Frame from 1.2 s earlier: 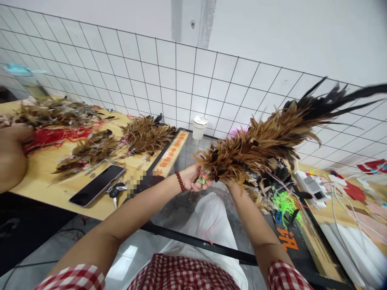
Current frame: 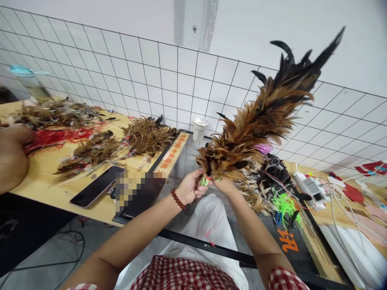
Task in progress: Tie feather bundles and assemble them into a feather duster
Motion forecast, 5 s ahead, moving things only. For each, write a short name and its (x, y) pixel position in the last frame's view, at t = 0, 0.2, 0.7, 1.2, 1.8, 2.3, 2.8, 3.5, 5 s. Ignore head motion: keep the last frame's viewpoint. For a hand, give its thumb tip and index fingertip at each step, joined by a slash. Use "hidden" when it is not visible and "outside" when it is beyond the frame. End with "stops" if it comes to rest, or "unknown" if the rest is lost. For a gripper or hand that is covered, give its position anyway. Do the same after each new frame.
brown feather duster with black tip: (260, 121) (251, 103) (219, 121) (196, 165) (200, 170) stops
red string: (211, 227) (212, 227) (212, 226) (211, 221) (212, 228) (209, 219) (209, 223) (208, 209) (210, 222)
left hand: (205, 171)/(206, 179) (205, 175)/(204, 177) (203, 172)/(198, 179) (195, 192)/(193, 205) (191, 205)/(193, 199) (201, 200)/(202, 204) (203, 205)/(206, 208) (202, 199)/(200, 207) (195, 205)/(201, 203)

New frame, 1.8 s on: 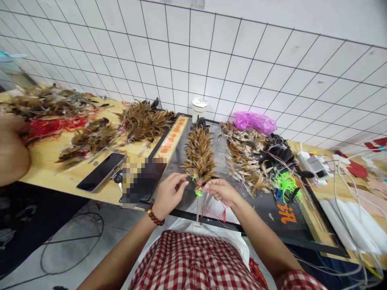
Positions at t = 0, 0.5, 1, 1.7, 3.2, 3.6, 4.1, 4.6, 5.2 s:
red string: (213, 205) (209, 198) (210, 201) (209, 189) (211, 201) (212, 195) (213, 198) (215, 198) (216, 199)
left hand: (192, 186)/(193, 181) (201, 181)/(203, 184) (204, 186)/(207, 189) (202, 180)/(201, 187) (196, 186)/(202, 184) (194, 180)/(200, 181) (194, 181)/(199, 182) (197, 182)/(199, 183) (197, 182)/(198, 184)
right hand: (205, 186)/(207, 188) (209, 190)/(212, 193) (207, 184)/(208, 189) (216, 189)/(215, 192) (202, 183)/(200, 185) (210, 178)/(214, 183) (203, 182)/(204, 184) (204, 175)/(204, 178) (204, 181)/(206, 184)

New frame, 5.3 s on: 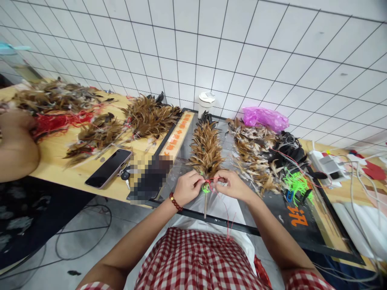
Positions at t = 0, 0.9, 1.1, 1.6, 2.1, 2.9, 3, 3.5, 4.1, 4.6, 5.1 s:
red string: (223, 199) (227, 182) (231, 194) (238, 197) (229, 206) (221, 188) (218, 186) (217, 199) (201, 204) (196, 204) (194, 202)
left hand: (204, 180)/(204, 183) (204, 181)/(206, 182) (204, 181)/(207, 182) (205, 181)/(206, 183) (203, 178)/(203, 181) (197, 181)/(196, 185) (199, 182)/(195, 187) (203, 174)/(199, 184) (201, 185)/(203, 189) (203, 184)/(201, 184) (199, 185)/(194, 183)
right hand: (211, 183)/(213, 185) (255, 183)/(252, 182) (276, 223)/(260, 210) (285, 213)/(273, 215) (304, 250)/(294, 234) (226, 188)/(225, 190) (224, 188)/(224, 192) (217, 176)/(220, 185) (209, 185)/(201, 180) (207, 186)/(204, 190) (208, 187)/(202, 186)

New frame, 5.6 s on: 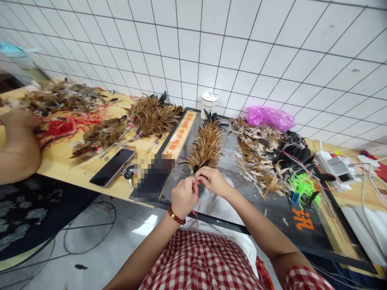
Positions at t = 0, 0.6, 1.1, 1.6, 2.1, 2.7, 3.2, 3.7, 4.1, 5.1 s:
brown feather duster with black tip: (207, 145) (208, 143) (210, 143) (209, 144) (207, 146) (224, 148) (232, 141) (237, 138) (259, 127) (273, 114)
red string: (197, 201) (196, 198) (193, 199) (188, 198) (198, 196) (201, 206) (204, 206) (203, 206) (190, 176) (202, 169)
left hand: (194, 184)/(195, 183) (194, 178)/(196, 175) (194, 178)/(194, 172) (185, 180)/(187, 175) (195, 174)/(192, 174) (208, 185)/(204, 190) (209, 185)/(207, 191) (206, 189)/(205, 197) (157, 194)/(176, 191) (202, 148)/(200, 155)
right hand: (200, 178)/(195, 180) (200, 174)/(193, 178) (202, 176)/(199, 178) (206, 176)/(201, 176) (216, 173)/(216, 173) (217, 160)/(218, 159) (225, 154)/(224, 155) (227, 155)/(229, 157) (241, 141)/(240, 141) (249, 129)/(252, 122)

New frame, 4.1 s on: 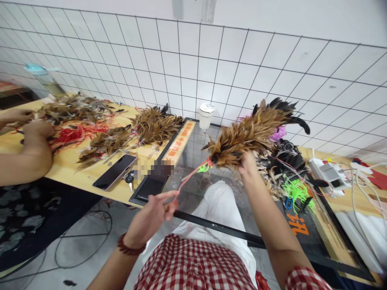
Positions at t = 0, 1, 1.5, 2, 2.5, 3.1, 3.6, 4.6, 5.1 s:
brown feather duster with black tip: (249, 135) (262, 123) (233, 102) (180, 125) (201, 140) (231, 145) (227, 135) (210, 96) (189, 150)
red string: (186, 179) (198, 173) (182, 147) (154, 145) (176, 151) (225, 172) (204, 172) (208, 165) (172, 189)
blue thread snips: (288, 203) (288, 203) (288, 203) (288, 203) (288, 203) (288, 203) (288, 203) (309, 200) (322, 207)
left hand: (156, 195)/(173, 194) (198, 154)/(196, 160) (181, 147)/(182, 153) (146, 142)/(146, 143) (171, 157)/(169, 157) (227, 180)/(224, 182) (208, 165)/(202, 169) (208, 149)/(206, 154) (177, 198)/(171, 202)
right hand: (233, 148)/(232, 147) (239, 137)/(241, 130) (221, 129)/(225, 119) (228, 195)/(227, 183) (225, 206)/(221, 200) (225, 158)/(225, 161) (227, 170)/(225, 167) (312, 206)/(310, 197) (333, 210)/(322, 206)

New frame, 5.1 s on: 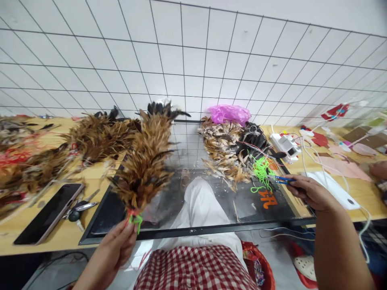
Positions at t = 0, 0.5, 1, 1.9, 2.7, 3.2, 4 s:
brown feather duster with black tip: (147, 160) (174, 161) (203, 162) (214, 122) (226, 192) (226, 159) hidden
red string: (132, 213) (168, 206) (201, 199) (203, 202) hidden hidden hidden
blue thread snips: (283, 180) (279, 162) (232, 175) (185, 195) (135, 190) (131, 196) (152, 193)
right hand: (290, 181)/(282, 178) (282, 166)/(286, 168) (233, 181)/(231, 177) (210, 168)/(215, 171) (268, 223)/(260, 222) (251, 193)/(248, 192) unknown

